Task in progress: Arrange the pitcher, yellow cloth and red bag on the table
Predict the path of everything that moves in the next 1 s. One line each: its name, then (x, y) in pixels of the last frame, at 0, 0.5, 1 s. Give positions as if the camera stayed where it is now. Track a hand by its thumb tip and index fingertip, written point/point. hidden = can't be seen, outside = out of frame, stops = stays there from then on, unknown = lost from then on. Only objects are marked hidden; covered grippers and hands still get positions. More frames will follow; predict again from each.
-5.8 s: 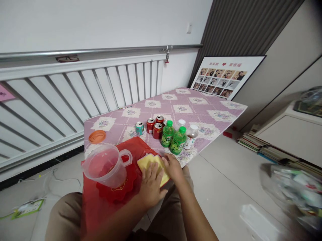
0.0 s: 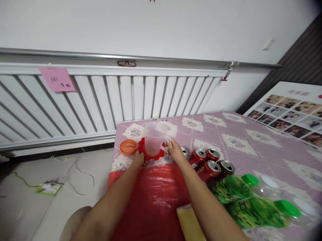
yellow cloth: (191, 224) outside outside
red plastic bag: (151, 204) (151, 204) outside
left hand: (148, 152)/(146, 153) (120, 189)/(117, 176) outside
right hand: (166, 140)/(167, 145) (189, 208)/(186, 198) outside/(193, 235)

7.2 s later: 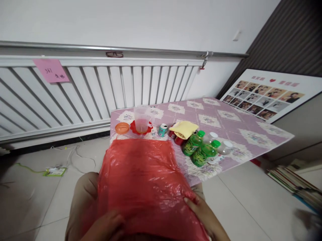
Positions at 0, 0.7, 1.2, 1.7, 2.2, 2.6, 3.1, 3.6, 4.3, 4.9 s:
red plastic bag: (143, 187) (150, 179) (146, 178) (148, 178) (145, 178) (143, 176) (143, 174) (142, 173) (146, 173) (152, 172)
left hand: (120, 225)/(125, 221) (119, 225)/(128, 199) (112, 173)/(108, 161) (103, 172)/(101, 177) (108, 150)/(106, 150) (110, 148)/(108, 148) (114, 140)/(113, 141) (117, 146)/(119, 142) (155, 142)/(157, 140) (158, 136)/(156, 136)
right hand: (184, 196)/(178, 193) (193, 180)/(193, 180) (184, 173)/(191, 170) (183, 171)/(185, 169) (182, 171)/(184, 171) (183, 172)/(185, 171) (183, 171)/(184, 171) (185, 170)/(186, 170) (197, 187)/(195, 186) (193, 189)/(188, 190)

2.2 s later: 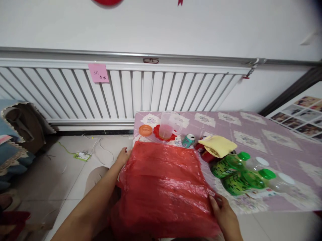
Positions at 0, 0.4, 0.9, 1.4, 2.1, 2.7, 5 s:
red plastic bag: (165, 189) (163, 188) (162, 187) (160, 186) (160, 186) (162, 187) (162, 184)
left hand: (131, 150)/(128, 150) (132, 148)/(130, 147) (137, 142)/(135, 142) (140, 148)/(141, 145) (179, 153)/(181, 151) (182, 146)/(179, 147) (143, 213)/(149, 193)
right hand: (211, 195)/(212, 196) (212, 197)/(213, 196) (212, 196)/(212, 195) (215, 196)/(215, 195) (232, 222)/(227, 220) (226, 223)/(217, 221) (177, 189)/(178, 173)

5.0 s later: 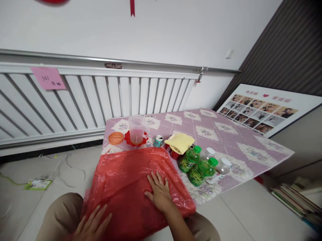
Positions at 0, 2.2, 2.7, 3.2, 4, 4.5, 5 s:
clear plastic pitcher: (137, 130) (137, 130) (137, 130) (138, 128) (137, 130) (133, 165) (129, 180)
red scalloped tray: (136, 139) (136, 139) (136, 139) (137, 138) (136, 142) (131, 183) (128, 197)
yellow cloth: (180, 142) (176, 195) (177, 190) stops
red plastic bag: (137, 191) (134, 184) stops
left hand: (107, 237)/(116, 208) (117, 211)/(121, 183) (122, 154)/(122, 149) (134, 139)/(133, 139) (126, 146)/(126, 145) (116, 188)/(116, 180) (116, 206)/(108, 194)
right hand: (146, 194)/(147, 176) (189, 202)/(193, 197) (150, 149)/(150, 149) (142, 139)/(143, 140) (142, 143)/(142, 145) (144, 186)/(140, 194) (140, 198)/(138, 211)

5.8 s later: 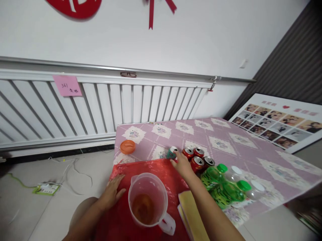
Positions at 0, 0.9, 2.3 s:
orange lid: (128, 147) (128, 147) (124, 178)
teal can: (172, 153) (172, 153) (165, 148)
left hand: (123, 189)/(126, 179) (122, 182)/(125, 179) (125, 188)/(122, 165)
right hand: (172, 160)/(172, 153) (152, 158)/(149, 154) (165, 151)/(165, 138)

